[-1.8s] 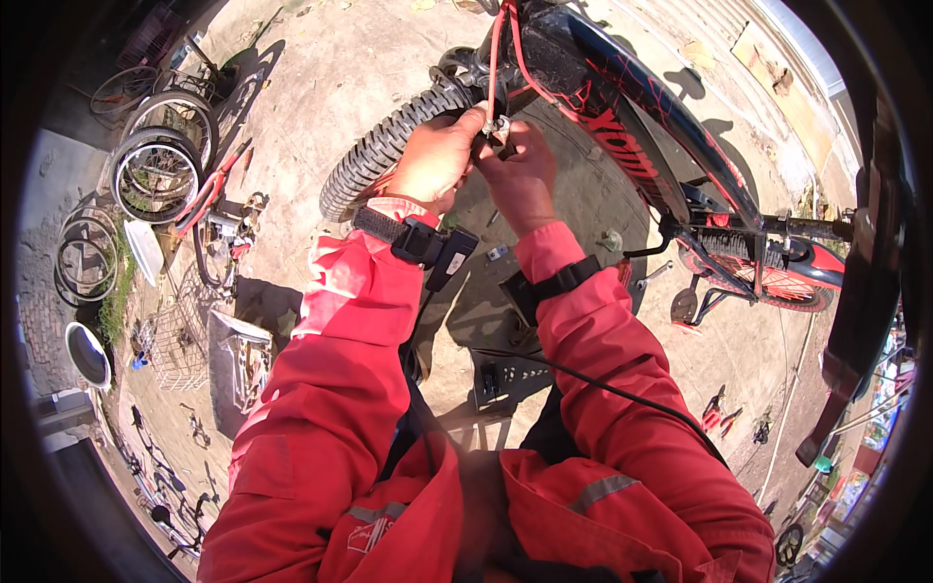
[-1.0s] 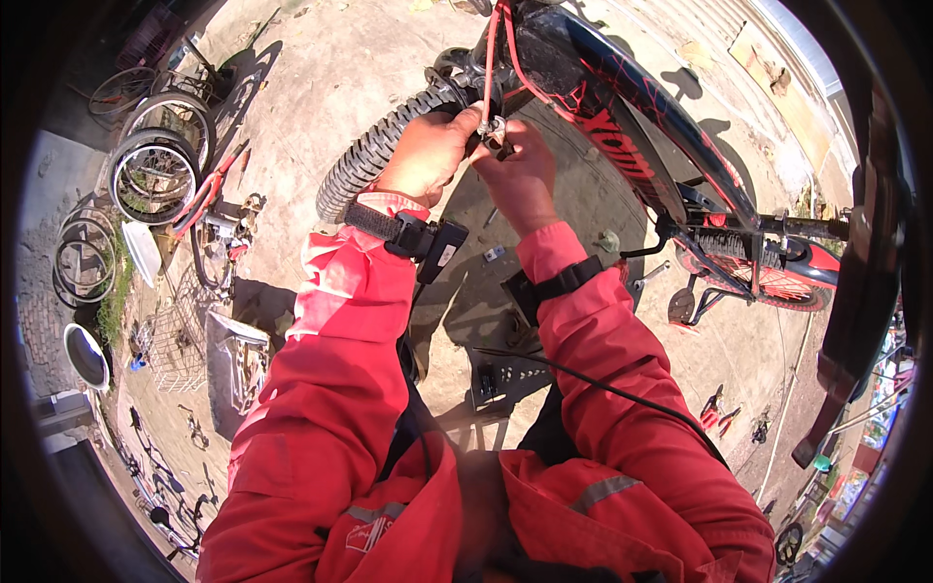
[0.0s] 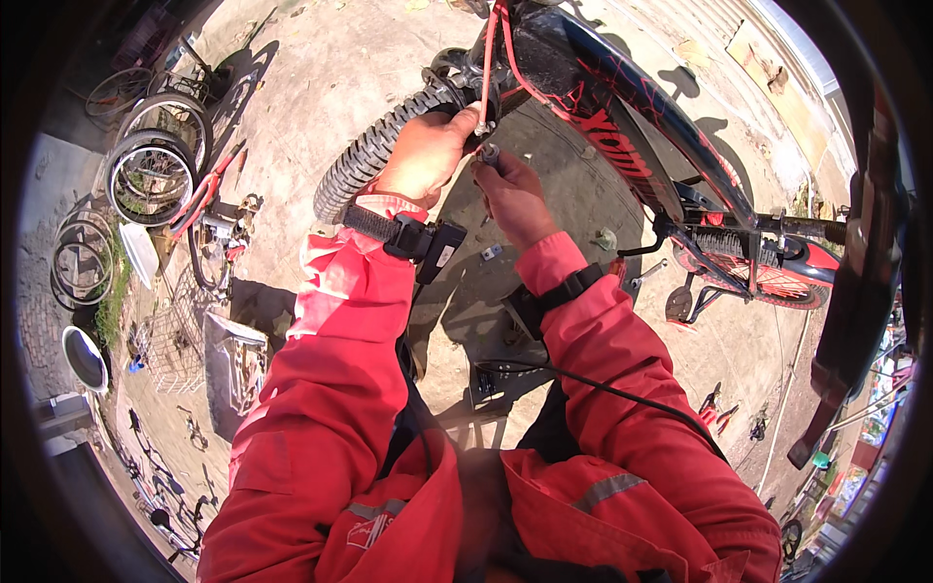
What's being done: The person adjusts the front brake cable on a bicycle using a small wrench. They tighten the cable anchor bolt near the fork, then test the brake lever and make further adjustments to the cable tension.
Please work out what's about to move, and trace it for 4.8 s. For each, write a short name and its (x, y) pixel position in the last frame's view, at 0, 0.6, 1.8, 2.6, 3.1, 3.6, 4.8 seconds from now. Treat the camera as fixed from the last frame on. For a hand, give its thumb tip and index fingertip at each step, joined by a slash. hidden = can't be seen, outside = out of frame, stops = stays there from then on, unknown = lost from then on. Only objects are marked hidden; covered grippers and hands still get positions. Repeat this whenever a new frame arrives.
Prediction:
small metal wrench: (490, 156) (494, 154) (493, 153) (503, 139) (493, 149) (494, 150) (500, 137)
right hand: (474, 163)/(472, 171) (480, 164)/(480, 174) (480, 162)/(470, 168) (507, 145)/(498, 147) (492, 151)/(483, 148) (493, 151)/(486, 151) (495, 145)/(492, 159)

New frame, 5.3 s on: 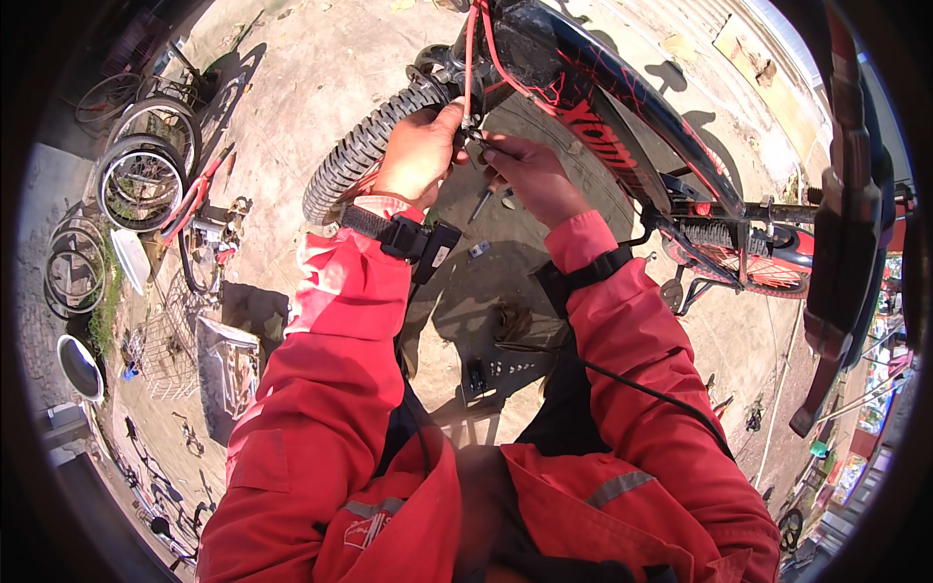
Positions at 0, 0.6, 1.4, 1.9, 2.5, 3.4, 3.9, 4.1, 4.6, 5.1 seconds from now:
small metal wrench: (484, 149) (487, 139) (490, 143) (491, 145) (508, 147) (494, 141) (499, 143) stops
right hand: (486, 151)/(477, 139) (480, 145)/(470, 139) (486, 146)/(478, 127) (475, 142)/(464, 128) (486, 127)/(482, 135) (474, 127)/(469, 132) (479, 132)/(475, 133) stops

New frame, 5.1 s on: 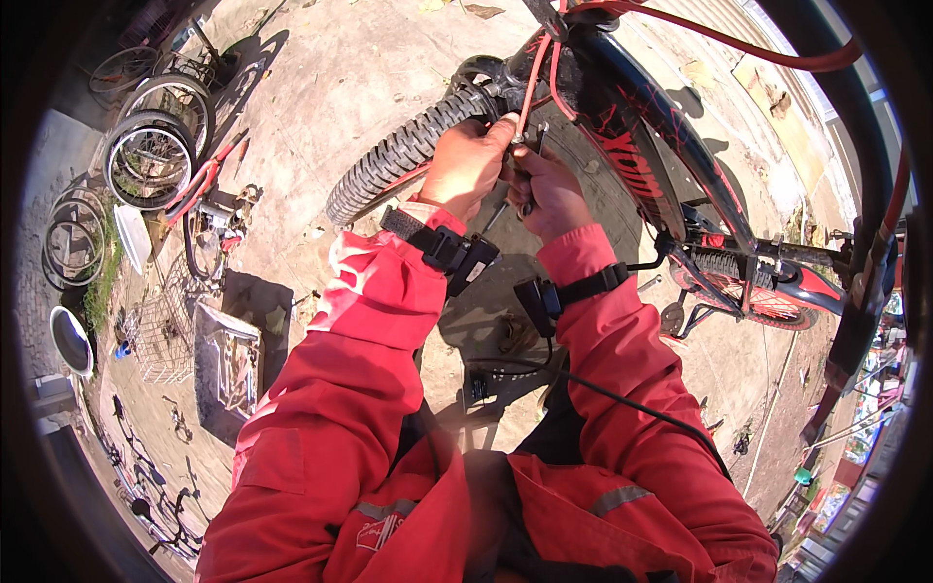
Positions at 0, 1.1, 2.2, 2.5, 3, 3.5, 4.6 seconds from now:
right hand: (516, 145)/(516, 148) (528, 165)/(519, 163) (517, 166)/(513, 151) (529, 171)/(517, 162) (562, 183)/(551, 170) (539, 177)/(528, 161) (528, 176)/(516, 159)

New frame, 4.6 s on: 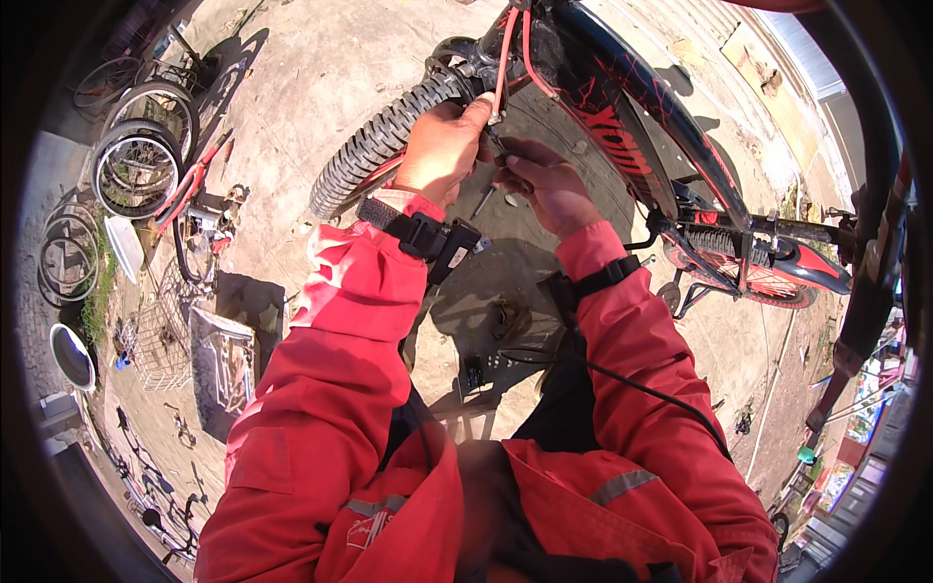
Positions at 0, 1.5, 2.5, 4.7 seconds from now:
small metal wrench: (503, 150) (536, 152) (504, 155) (505, 149)
right hand: (511, 158)/(498, 142) (547, 170)/(531, 161) (506, 155)/(496, 150) (511, 149)/(497, 148)

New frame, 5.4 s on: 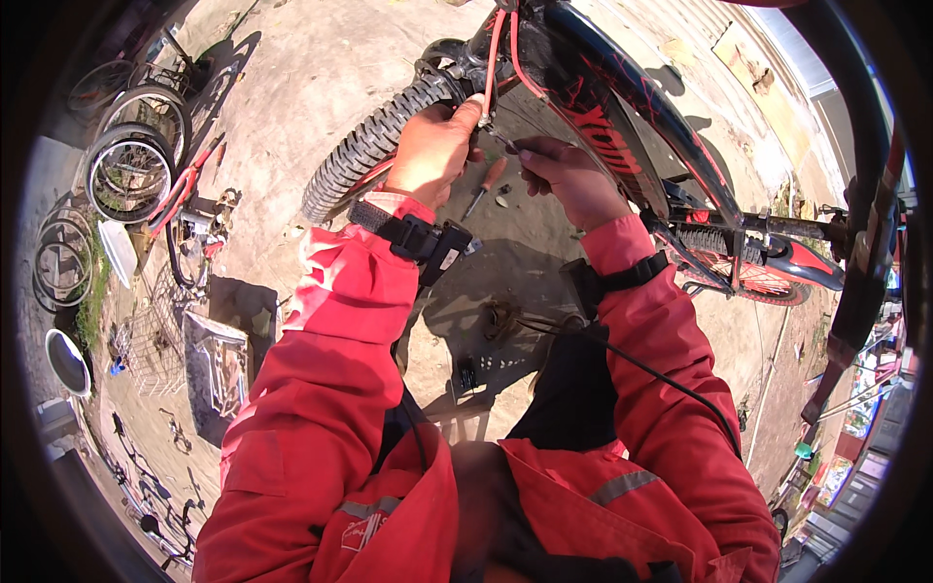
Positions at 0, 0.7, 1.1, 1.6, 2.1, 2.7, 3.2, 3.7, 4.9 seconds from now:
small metal wrench: (507, 144) (500, 147) (506, 144) (505, 147) (499, 149) (535, 146) (503, 141) (504, 142) (492, 148)
right hand: (525, 153)/(509, 151) (507, 150)/(491, 149) (522, 148)/(510, 156) (519, 160)/(504, 155) (506, 154)/(492, 147) (536, 154)/(526, 160) (481, 144)/(474, 155) (481, 151)/(475, 159) (495, 142)/(480, 155)

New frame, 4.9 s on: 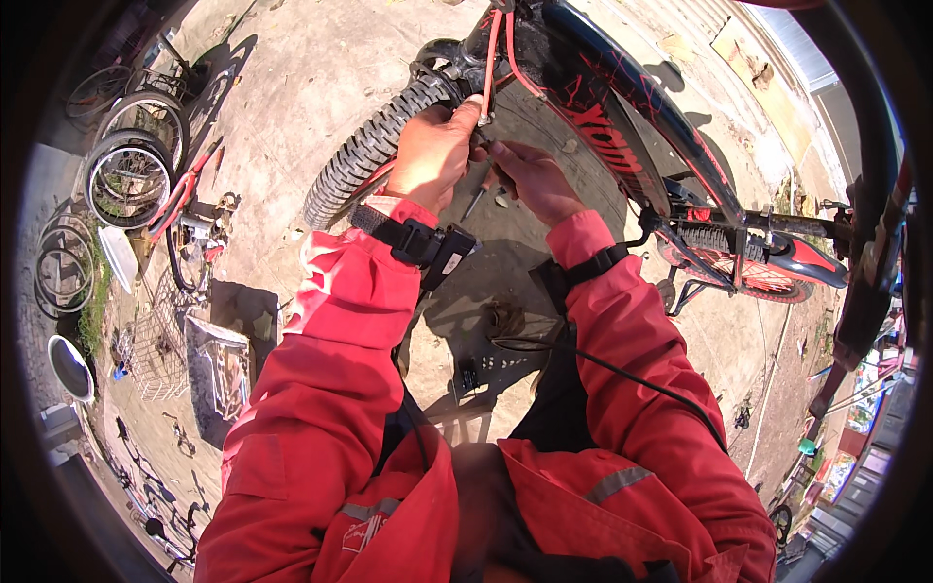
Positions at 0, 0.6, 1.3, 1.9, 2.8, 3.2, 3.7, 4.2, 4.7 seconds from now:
small metal wrench: (490, 149) (487, 143) (496, 142) (489, 143) (492, 139) (510, 137) (496, 139) (500, 135) (502, 144)
right hand: (493, 143)/(478, 156) (487, 139)/(471, 150) (503, 145)/(491, 151) (485, 146)/(474, 140) (494, 144)/(487, 153) (521, 145)/(509, 138) (502, 150)/(495, 136) (499, 145)/(494, 145) (510, 153)/(499, 143)

